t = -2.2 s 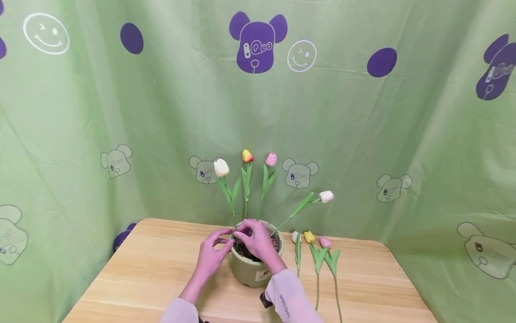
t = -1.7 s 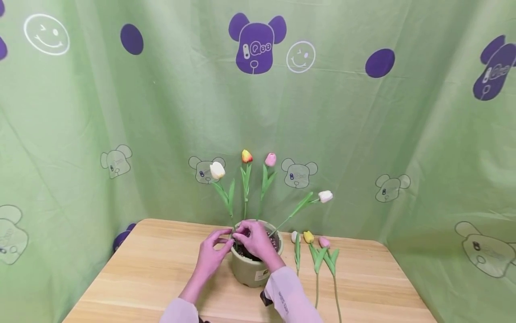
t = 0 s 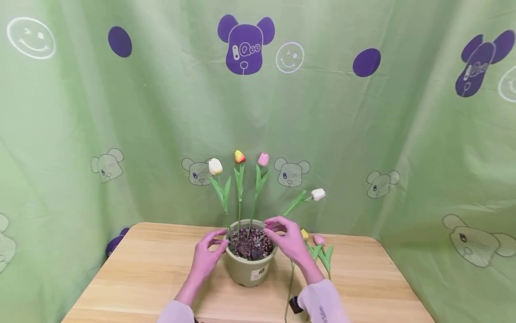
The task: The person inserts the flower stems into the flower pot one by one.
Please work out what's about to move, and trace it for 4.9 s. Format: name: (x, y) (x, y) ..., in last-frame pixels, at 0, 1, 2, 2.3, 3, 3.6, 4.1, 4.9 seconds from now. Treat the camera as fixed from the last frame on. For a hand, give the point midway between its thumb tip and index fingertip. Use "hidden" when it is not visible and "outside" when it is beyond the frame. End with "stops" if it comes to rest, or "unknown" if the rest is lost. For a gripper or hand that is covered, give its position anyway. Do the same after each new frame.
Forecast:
pink tulip: (329, 272) (329, 272) (325, 274) (326, 274) (331, 271) (333, 268) (330, 262) (317, 245)
right hand: (277, 226) (349, 265) (337, 277) (338, 279) (343, 274) (344, 268) (343, 262) (330, 246)

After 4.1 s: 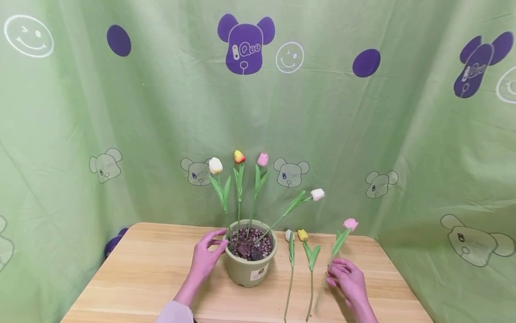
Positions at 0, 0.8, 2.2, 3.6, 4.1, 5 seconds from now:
pink tulip: (330, 262) (317, 245) (289, 213) (258, 207) (254, 209) (245, 213)
right hand: (342, 261) (329, 246) (300, 217) (268, 213) (264, 215) (256, 221)

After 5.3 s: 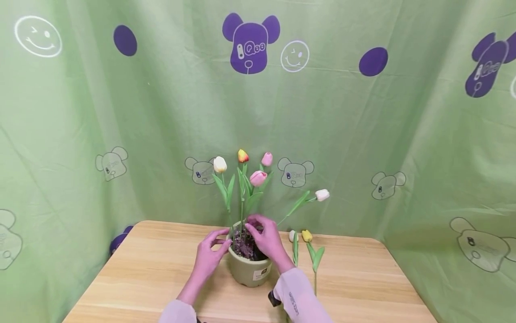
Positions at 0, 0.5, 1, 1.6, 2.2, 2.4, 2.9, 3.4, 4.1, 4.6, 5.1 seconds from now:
right hand: (258, 221) (258, 223) (256, 226) (255, 227) (255, 228) (257, 227) (258, 224) (273, 220) (325, 247) (337, 269) (330, 273)

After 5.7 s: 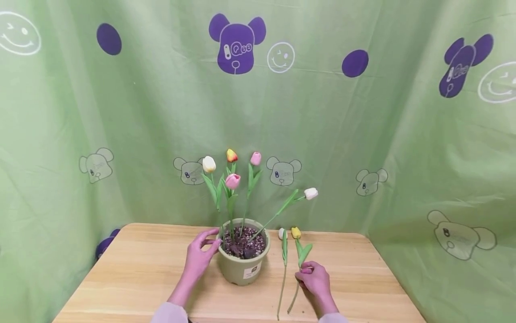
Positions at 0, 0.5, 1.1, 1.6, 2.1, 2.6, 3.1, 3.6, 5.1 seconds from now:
yellow tulip: (300, 266) (300, 266) (301, 267) (302, 267) (301, 267) (301, 266) (303, 266) (305, 263) (308, 242)
right hand: (311, 269) (311, 271) (312, 273) (313, 272) (313, 271) (313, 271) (314, 270) (316, 265) (317, 245)

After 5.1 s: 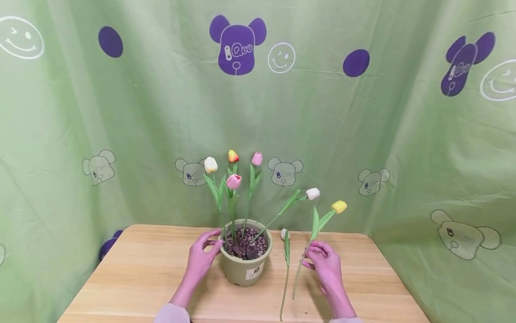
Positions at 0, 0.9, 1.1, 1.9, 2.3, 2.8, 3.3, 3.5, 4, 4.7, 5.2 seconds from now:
yellow tulip: (310, 242) (299, 223) (294, 217) (277, 197) (274, 199) (269, 204) (265, 205) (263, 205) (259, 207) (256, 206) (251, 207)
right hand: (319, 245) (306, 229) (302, 224) (284, 204) (281, 205) (277, 207) (273, 209) (271, 210) (267, 211) (263, 212) (259, 216)

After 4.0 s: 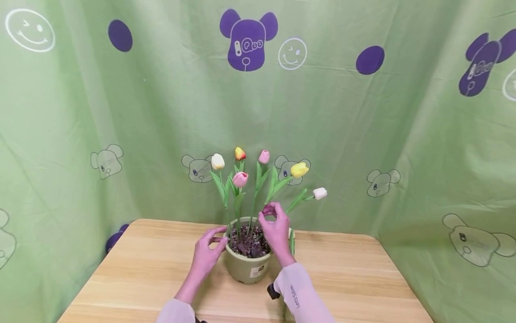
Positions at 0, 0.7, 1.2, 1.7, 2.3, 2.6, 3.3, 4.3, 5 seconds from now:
yellow tulip: (265, 205) (262, 204) (257, 206) (257, 206) (255, 208) stops
right hand: (273, 210) (269, 211) (265, 214) (265, 217) (263, 218) (263, 219) (263, 218) (261, 220) (261, 223)

